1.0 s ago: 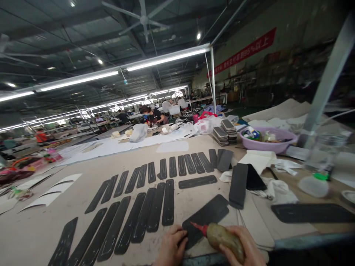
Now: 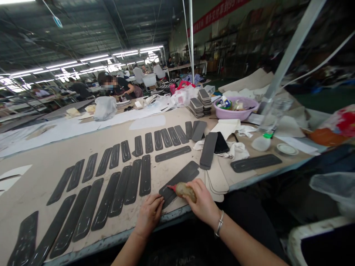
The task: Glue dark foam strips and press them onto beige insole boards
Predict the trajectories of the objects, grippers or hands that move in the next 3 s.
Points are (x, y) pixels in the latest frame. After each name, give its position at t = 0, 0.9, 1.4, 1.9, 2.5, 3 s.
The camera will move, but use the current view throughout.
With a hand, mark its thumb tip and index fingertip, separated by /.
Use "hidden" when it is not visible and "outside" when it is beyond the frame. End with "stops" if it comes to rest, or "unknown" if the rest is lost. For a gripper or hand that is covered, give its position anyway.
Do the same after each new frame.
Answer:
glue squeeze bottle with red nozzle: (184, 191) (193, 184) (184, 198) (205, 184) (196, 186) (212, 169)
right hand: (188, 196)/(186, 188) (196, 187)/(197, 179) (188, 203)/(186, 194) (208, 187)/(208, 179) (199, 190)/(198, 182) (213, 173)/(216, 166)

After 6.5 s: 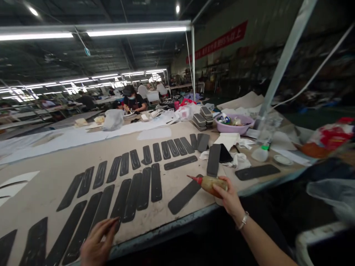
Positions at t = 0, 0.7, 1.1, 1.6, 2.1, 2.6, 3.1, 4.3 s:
glue squeeze bottle with red nozzle: (212, 185) (193, 204) (208, 189) (215, 183) (196, 202) (217, 190) (207, 196) (216, 177)
left hand: (114, 229)/(116, 221) (172, 213)/(174, 211) stops
right hand: (215, 184)/(219, 178) (196, 209)/(194, 199) (212, 194)/(211, 186) (217, 187)/(218, 179) (198, 207)/(197, 197) (218, 193)/(219, 186) (209, 200)/(210, 191) (218, 180)/(220, 173)

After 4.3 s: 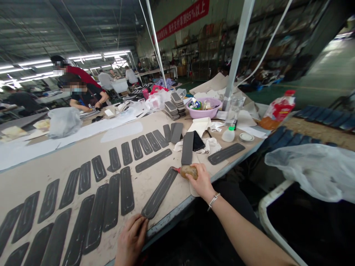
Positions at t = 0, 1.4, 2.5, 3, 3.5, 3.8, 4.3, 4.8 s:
glue squeeze bottle with red nozzle: (188, 172) (201, 174) (202, 174) (206, 169) (210, 171) (210, 171) (210, 171) (213, 168)
dark foam strip: (160, 192) (159, 196) (158, 169) (164, 166) (160, 168) (160, 170) (166, 167) (158, 171)
left hand: (146, 225)/(146, 220) (142, 226)/(141, 223) (141, 183)/(141, 177) (146, 173)/(146, 173) (143, 180)/(143, 178) (133, 187)/(131, 180) (153, 172)/(154, 170) (189, 161)/(189, 163)
right hand: (190, 174)/(191, 167) (205, 173)/(209, 167) (206, 172)/(209, 165) (212, 168)/(215, 164) (216, 169)/(217, 164) unknown

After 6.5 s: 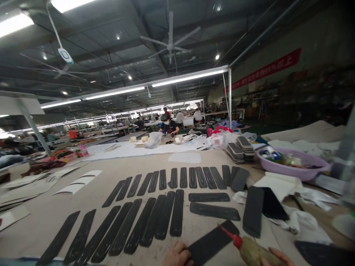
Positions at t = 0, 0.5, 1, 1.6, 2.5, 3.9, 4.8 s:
glue squeeze bottle with red nozzle: hidden (245, 260) (217, 263) (233, 253) (228, 265) (257, 256) (258, 246)
left hand: (191, 260)/(190, 259) (188, 260)/(193, 258) (192, 264)/(196, 262) (192, 265)/(196, 263) outside (195, 265)/(197, 265) (195, 265)/(195, 261)

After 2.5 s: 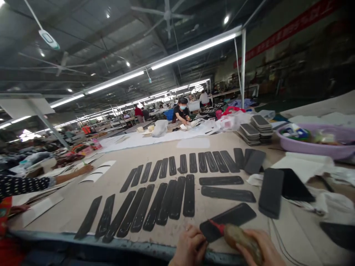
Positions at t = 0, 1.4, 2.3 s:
glue squeeze bottle with red nozzle: (240, 239) (273, 233) (273, 224)
right hand: (238, 242)/(241, 232) (278, 242)/(277, 230) (279, 233)/(281, 222)

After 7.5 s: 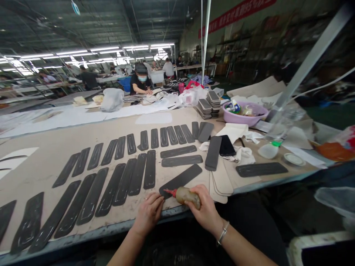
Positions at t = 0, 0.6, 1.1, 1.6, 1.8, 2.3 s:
glue squeeze bottle with red nozzle: (187, 197) (196, 188) (211, 178) (183, 196) (187, 199) (212, 188)
right hand: (190, 201)/(190, 193) (199, 192)/(199, 186) (213, 180)/(215, 174) (187, 200)/(186, 192) (190, 204)/(189, 196) (214, 190)/(216, 183)

